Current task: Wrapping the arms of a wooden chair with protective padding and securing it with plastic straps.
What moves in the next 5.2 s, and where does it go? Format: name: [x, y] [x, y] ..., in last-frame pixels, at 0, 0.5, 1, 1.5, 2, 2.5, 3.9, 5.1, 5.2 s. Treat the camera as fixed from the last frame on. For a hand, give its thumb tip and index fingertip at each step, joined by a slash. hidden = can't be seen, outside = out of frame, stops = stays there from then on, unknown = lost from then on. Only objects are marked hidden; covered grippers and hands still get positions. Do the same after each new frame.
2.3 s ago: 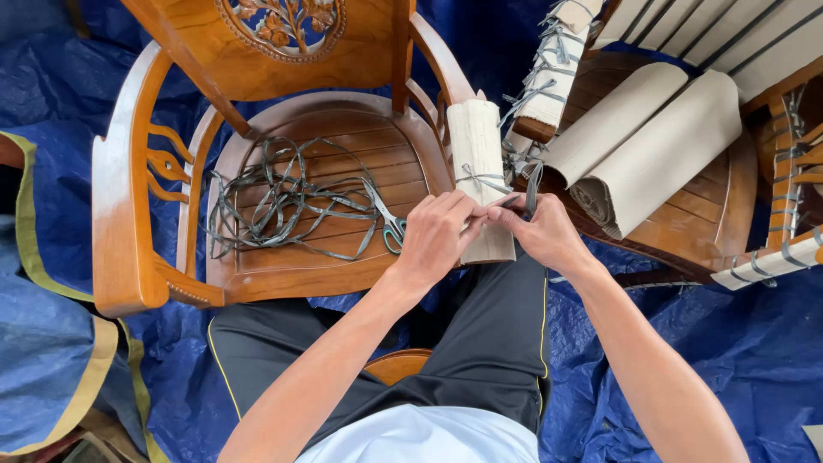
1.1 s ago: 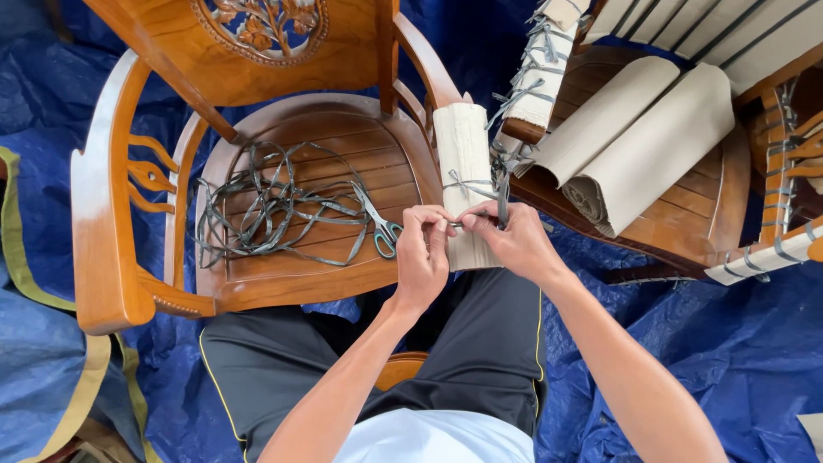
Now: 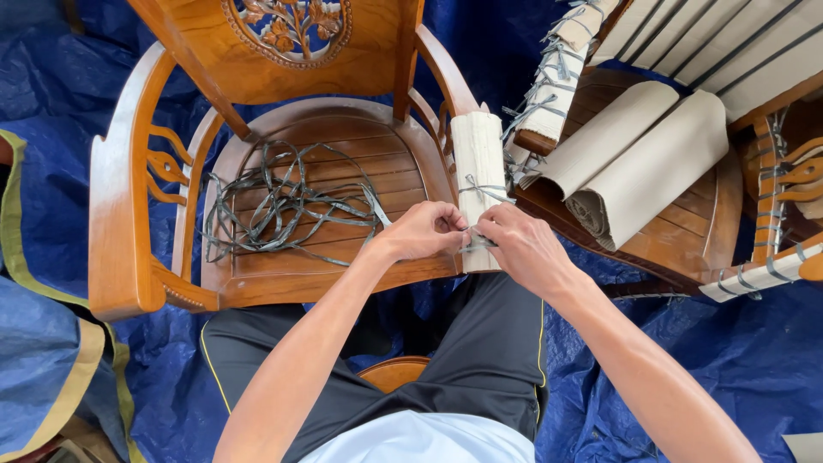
gray plastic strap: [475, 237] [473, 235] [472, 228] [452, 231] [452, 235] [541, 223] [351, 289] [365, 303] [352, 265]
gray plastic strap: hidden hidden [488, 235] [586, 217] [612, 219] [646, 230] [409, 277] [410, 254] [411, 255]
left hand: [467, 239]/[461, 236] [465, 217]/[464, 241] [468, 232]/[466, 230] [430, 225]/[438, 226] [431, 233]/[435, 235] [397, 232]/[400, 227] [350, 293]/[341, 286] [349, 261]/[346, 259] [327, 244]/[326, 245]
right hand: [488, 244]/[482, 228] [496, 245]/[474, 222] [487, 240]/[477, 217] [550, 202]/[543, 215] [570, 199]/[559, 208] [595, 205]/[586, 207] [359, 277]/[367, 271] [364, 265]/[365, 263] [365, 275]/[368, 274]

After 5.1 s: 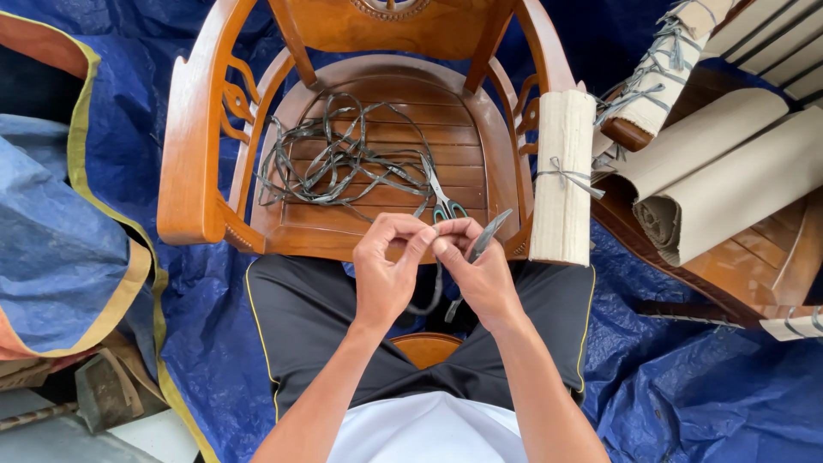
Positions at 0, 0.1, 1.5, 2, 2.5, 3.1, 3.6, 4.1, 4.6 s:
gray plastic strap: [435, 277] [423, 237] [482, 223] [477, 211] [493, 219] [485, 232] [492, 232] [512, 239] [609, 240]
gray plastic strap: [487, 235] [486, 237] [524, 246] [571, 254] [572, 237] [564, 244] [568, 241] [654, 248] outside
left hand: [427, 232]/[423, 230] [403, 212]/[400, 213] [482, 241]/[471, 212] [479, 225]/[471, 223] [486, 236]/[482, 221] [486, 229]/[483, 220] [486, 227]/[486, 223] [415, 176]/[416, 182] [448, 140]/[450, 145]
right hand: [440, 239]/[437, 238] [437, 249]/[437, 249] [474, 241]/[470, 253] [505, 231]/[502, 224] [500, 220]/[497, 223] [490, 235]/[498, 218] [496, 232]/[497, 229] [610, 218]/[607, 231] [797, 251]/[819, 239]

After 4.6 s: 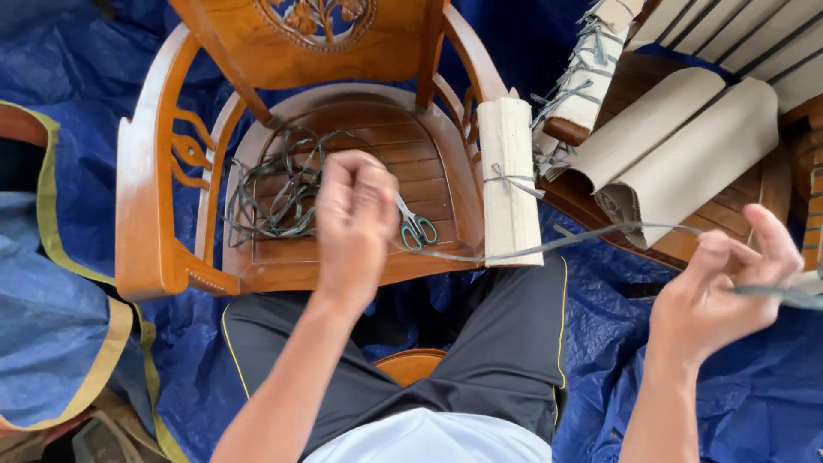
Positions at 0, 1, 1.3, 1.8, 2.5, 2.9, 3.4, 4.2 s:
gray plastic strap: [540, 247] [510, 266] [506, 267] [486, 207] [500, 205] [503, 205] [506, 225] [507, 235]
gray plastic strap: [778, 295] hidden hidden [621, 203] [550, 211] [527, 205] hidden hidden
left hand: [372, 167]/[375, 172] [502, 251]/[511, 254] [495, 252]/[503, 252] [458, 197]/[468, 201] [494, 229]/[494, 222] [517, 193]/[518, 181] [491, 210]/[487, 217] [491, 195]/[483, 233]
right hand: [724, 236]/[743, 221] [529, 258]/[522, 258] [523, 262]/[519, 261] [580, 210]/[572, 215] [523, 215]/[518, 213] [501, 221]/[496, 208] [508, 227]/[511, 222] [520, 235]/[502, 210]

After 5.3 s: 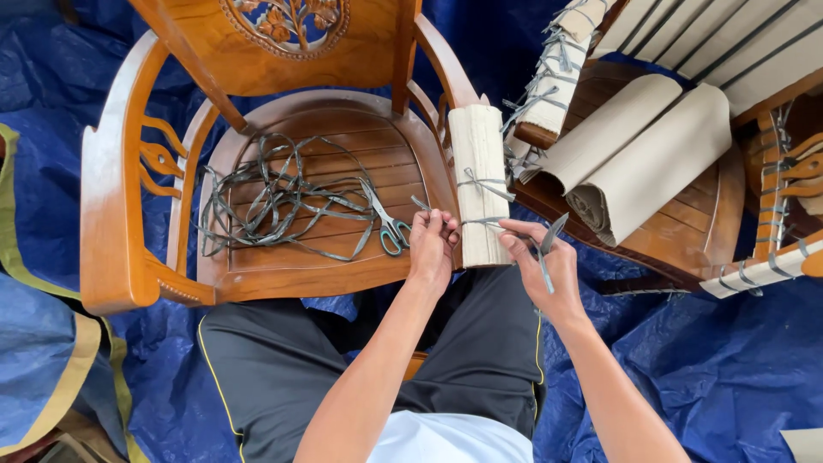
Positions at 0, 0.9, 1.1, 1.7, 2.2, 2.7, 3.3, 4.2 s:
gray plastic strap: [478, 221] [464, 210] [470, 201] [469, 223] [479, 219] [485, 235] [483, 223] [489, 221]
gray plastic strap: [552, 235] [495, 197] [499, 197] [504, 192] [514, 200] [573, 244] [506, 228] [527, 237]
left hand: [436, 209]/[438, 215] [466, 215]/[466, 213] [470, 192]/[464, 191] [454, 226]/[458, 227] [475, 224]/[473, 196] [476, 219]/[464, 201] [471, 217]/[468, 216] [457, 208]/[452, 205]
right hand: [502, 237]/[501, 225] [470, 209]/[475, 208] [474, 213]/[472, 211] [474, 213]/[482, 221] [481, 225]/[485, 225] [489, 233]/[488, 214] [486, 220]/[487, 212] [511, 237]/[510, 227]

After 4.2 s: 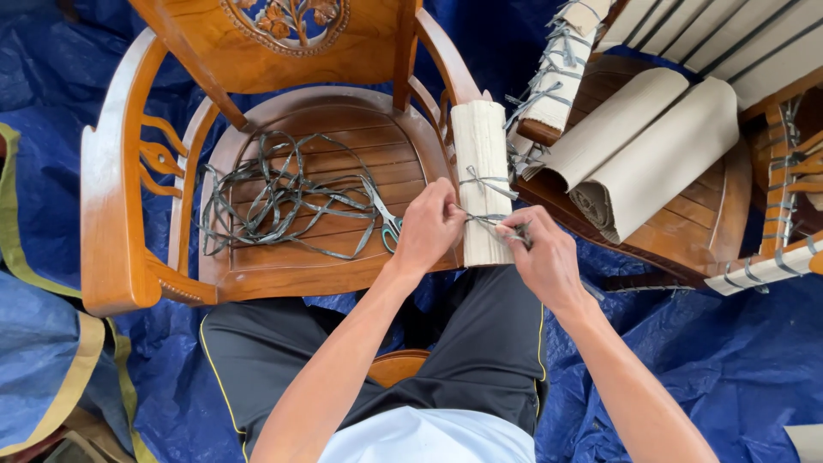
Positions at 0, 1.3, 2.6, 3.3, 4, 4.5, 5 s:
gray plastic strap: [523, 235] [541, 244] [587, 215] [514, 173] [496, 144] [461, 127] [534, 113]
left hand: [453, 206]/[447, 203] [442, 231]/[439, 229] [421, 233]/[412, 216] [453, 161]/[461, 161] [446, 146]/[445, 141] [450, 133]/[450, 130] [420, 162]/[420, 148]
right hand: [507, 235]/[505, 226] [560, 220]/[542, 241] [598, 218]/[592, 213] [495, 167]/[488, 167] [504, 138]/[498, 128] [463, 134]/[464, 129] [535, 116]/[528, 118]

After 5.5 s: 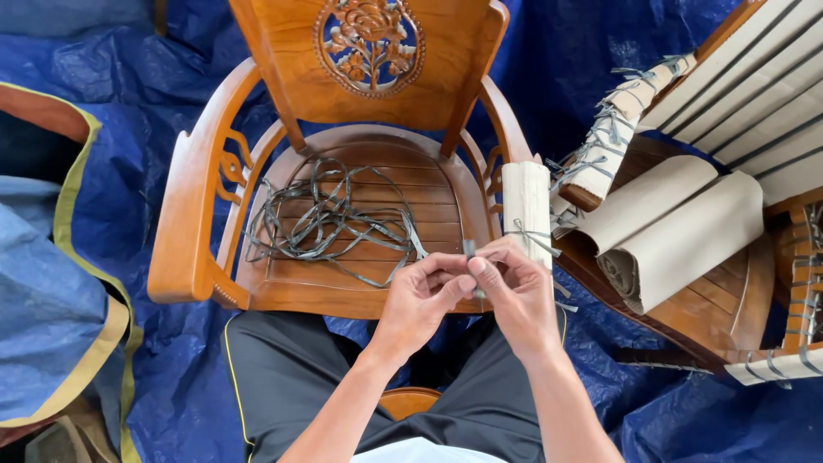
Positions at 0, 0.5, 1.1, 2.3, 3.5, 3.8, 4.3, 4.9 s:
gray plastic strap: [471, 261] [446, 279] [458, 280] [440, 249] [458, 282] [458, 286] [463, 328] [449, 280]
left hand: [470, 283]/[473, 269] [446, 294]/[442, 284] [460, 295]/[452, 287] [453, 271]/[448, 276] [448, 282]/[451, 272] [454, 270]/[461, 258] [456, 283]/[456, 270] [447, 266]/[445, 255]
right hand: [479, 262]/[474, 269] [453, 279]/[452, 292] [465, 286]/[464, 282] [471, 285]/[473, 278] [464, 271]/[457, 271] [463, 275]/[460, 270] [468, 273]/[463, 281] [461, 281]/[459, 277]

